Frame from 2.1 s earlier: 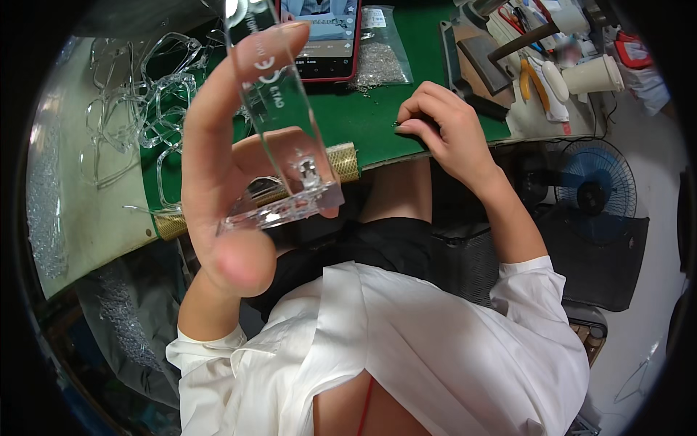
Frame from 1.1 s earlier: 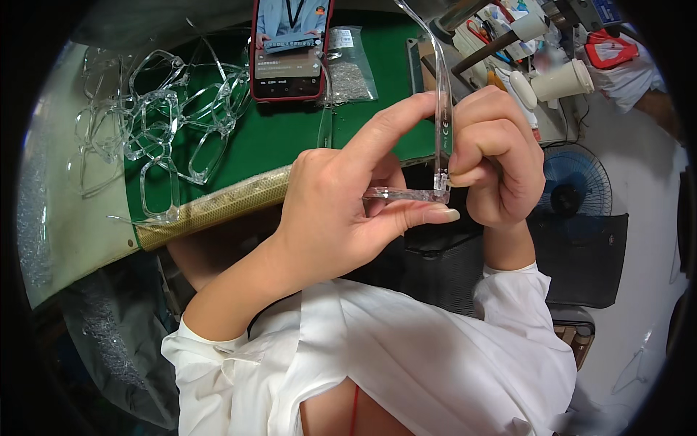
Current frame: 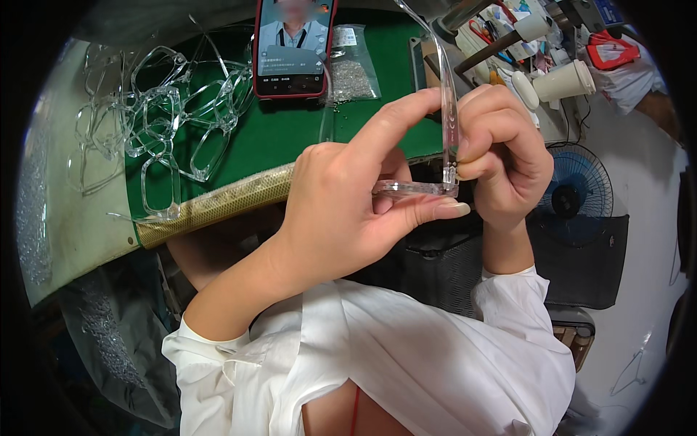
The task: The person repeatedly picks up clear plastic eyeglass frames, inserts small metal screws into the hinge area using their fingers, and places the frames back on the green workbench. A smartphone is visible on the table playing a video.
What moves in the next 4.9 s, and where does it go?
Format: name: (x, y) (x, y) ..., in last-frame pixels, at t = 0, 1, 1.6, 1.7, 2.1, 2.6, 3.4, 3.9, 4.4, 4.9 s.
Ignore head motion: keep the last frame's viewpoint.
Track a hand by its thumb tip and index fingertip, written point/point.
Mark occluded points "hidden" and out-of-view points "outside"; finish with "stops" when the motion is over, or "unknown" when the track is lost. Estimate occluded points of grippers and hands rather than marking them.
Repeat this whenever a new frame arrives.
clear plastic eyeglass frame: (412, 185) (436, 154) (494, 61) (500, 55) (503, 35) (503, 52) (203, 249) (194, 226) (372, 195) (426, 180)
left hand: (430, 208)/(421, 105) (460, 175)/(448, 73) (503, 79)/(504, 70) (505, 70)/(505, 65) (510, 56)/(510, 52) (496, 83)/(504, 53) (134, 218)/(180, 129) (180, 240)/(191, 97) (417, 229)/(364, 85) (452, 202)/(422, 97)
right hand: (448, 163)/(459, 145) (486, 132)/(497, 111) (548, 61)/(531, 50) (554, 54)/(540, 47) unknown

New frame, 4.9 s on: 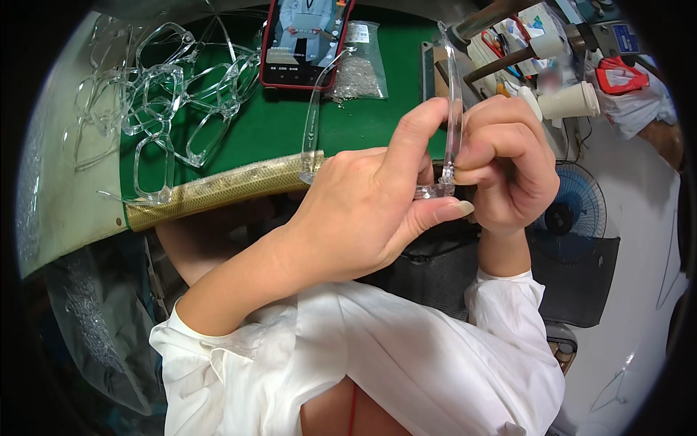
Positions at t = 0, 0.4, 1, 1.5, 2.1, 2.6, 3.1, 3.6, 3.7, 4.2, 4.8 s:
clear plastic eyeglass frame: (427, 185) (430, 184) (435, 188) (439, 182) (474, 91) (505, 59) (501, 43) (34, 218) (86, 129) stops
clear plastic eyeglass frame: hidden hidden hidden hidden hidden hidden hidden (118, 54) (118, 54) (163, 35) (182, 96)
left hand: (453, 211)/(433, 101) (459, 207)/(438, 107) (466, 212)/(444, 103) (485, 207)/(449, 101) (490, 111)/(481, 100) (523, 80)/(506, 75) (517, 73)/(500, 69) (32, 234)/(38, 217) (43, 220)/(55, 217) (116, 47)/(113, 61) (233, 266)/(211, 7)
right hand: (444, 161)/(463, 147) (449, 156)/(465, 145) (455, 165)/(470, 144) (466, 159)/(486, 134) (547, 90)/(531, 75) unknown

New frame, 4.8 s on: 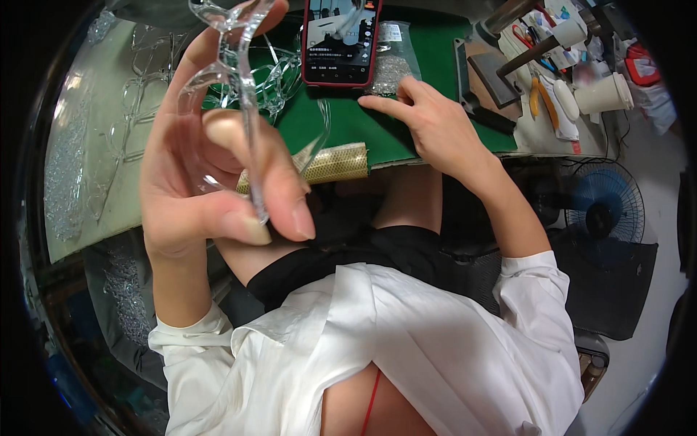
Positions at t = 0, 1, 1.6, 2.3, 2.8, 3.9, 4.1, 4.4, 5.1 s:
clear plastic eyeglass frame: (231, 93) (213, 199) (290, 199) (377, 204) (456, 183) (452, 182) (454, 182) (455, 179) (463, 178)
left hand: (272, 217)/(251, 16) (137, 197)/(276, 42) (327, 180)/(296, 50) (428, 225)/(395, 56) (472, 203)/(471, 101) (474, 203)/(462, 98) (474, 202)/(462, 98) (473, 193)/(459, 87) (481, 198)/(471, 89)
right hand: (414, 116)/(378, 98) (435, 124)/(424, 117) (430, 126)/(429, 120) (434, 107)/(437, 107) (486, 174)/(497, 146) (483, 156)/(489, 140) (488, 155)/(490, 137) (491, 145)/(491, 134) (508, 154)/(514, 126)

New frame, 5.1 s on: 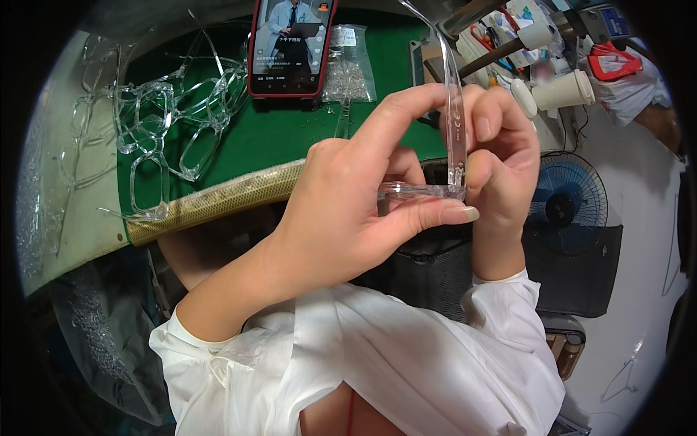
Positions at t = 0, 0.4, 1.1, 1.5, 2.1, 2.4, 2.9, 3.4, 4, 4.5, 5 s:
clear plastic eyeglass frame: (420, 190) (426, 180) (433, 185) (437, 182) (504, 78) (520, 54) (514, 46) (415, 79) (161, 243) (148, 208) (399, 181)
left hand: (443, 213)/(430, 98) (447, 202)/(436, 91) (456, 211)/(444, 96) (451, 203)/(450, 93) (497, 100)/(497, 81) (512, 69)/(510, 65) (513, 60)/(514, 56) (415, 104)/outside (71, 227)/(108, 112) (111, 218)/(146, 72) (430, 202)/(397, 83)
right hand: (473, 169)/(479, 137) (457, 166)/(473, 150) (474, 171)/(475, 153) (473, 174)/(488, 137) (542, 79)/(525, 59) (581, 63)/(568, 53) (667, 140)/(667, 128) (442, 103)/(438, 88) (356, 135)/(359, 123) (349, 132)/(359, 126) (441, 137)/(443, 120)

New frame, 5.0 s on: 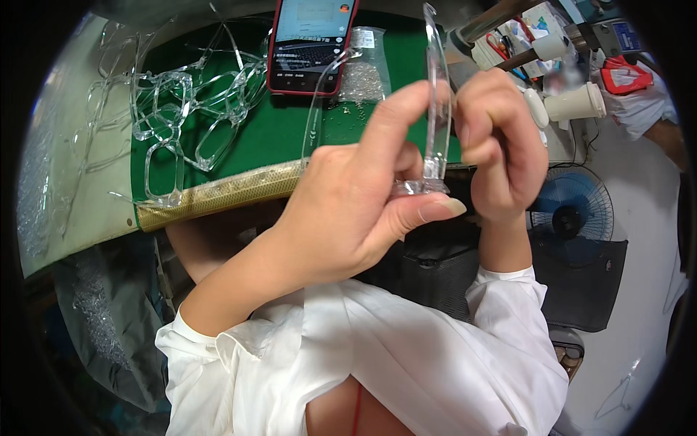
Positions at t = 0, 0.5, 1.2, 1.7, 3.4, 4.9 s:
clear plastic eyeglass frame: (414, 183) (435, 184) (436, 183) (436, 179) (535, 61) (63, 190)
left hand: (442, 204)/(417, 89) (458, 208)/(441, 103) (469, 211)/(439, 104) (475, 211)/(438, 102) (529, 82)/(510, 79) (62, 215)/(79, 219)
right hand: (457, 143)/(459, 127) (454, 168)/(466, 142) (454, 159)/(468, 139) (457, 165)/(469, 138) unknown

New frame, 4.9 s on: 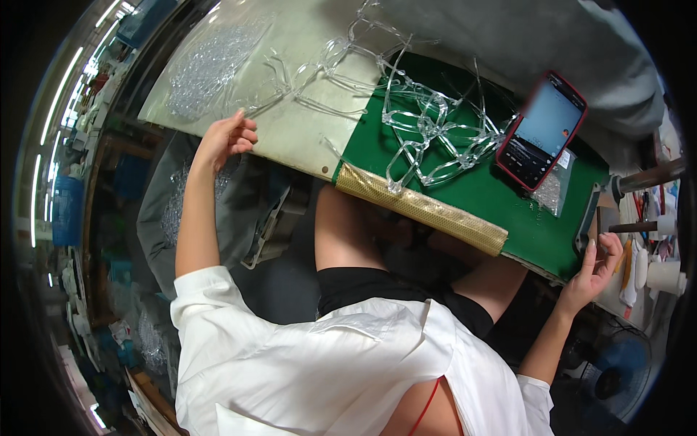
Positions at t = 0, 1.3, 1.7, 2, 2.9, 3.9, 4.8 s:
clear plastic eyeglass frame: (348, 54) (334, 29) (422, 227) (439, 236) (487, 280) (552, 289) (553, 290)
left hand: (241, 110)/(252, 126) outside (483, 276)/(492, 154) (502, 272)/(510, 148) (521, 316)/(570, 198) (559, 305)/(591, 247) (562, 308)/(592, 248)
right hand: (594, 245)/(603, 236) (542, 242)/(544, 224) (546, 242)/(546, 234) (542, 241)/(545, 234) (543, 232)/(549, 232) (583, 288)/(594, 280) (582, 287)/(594, 280)

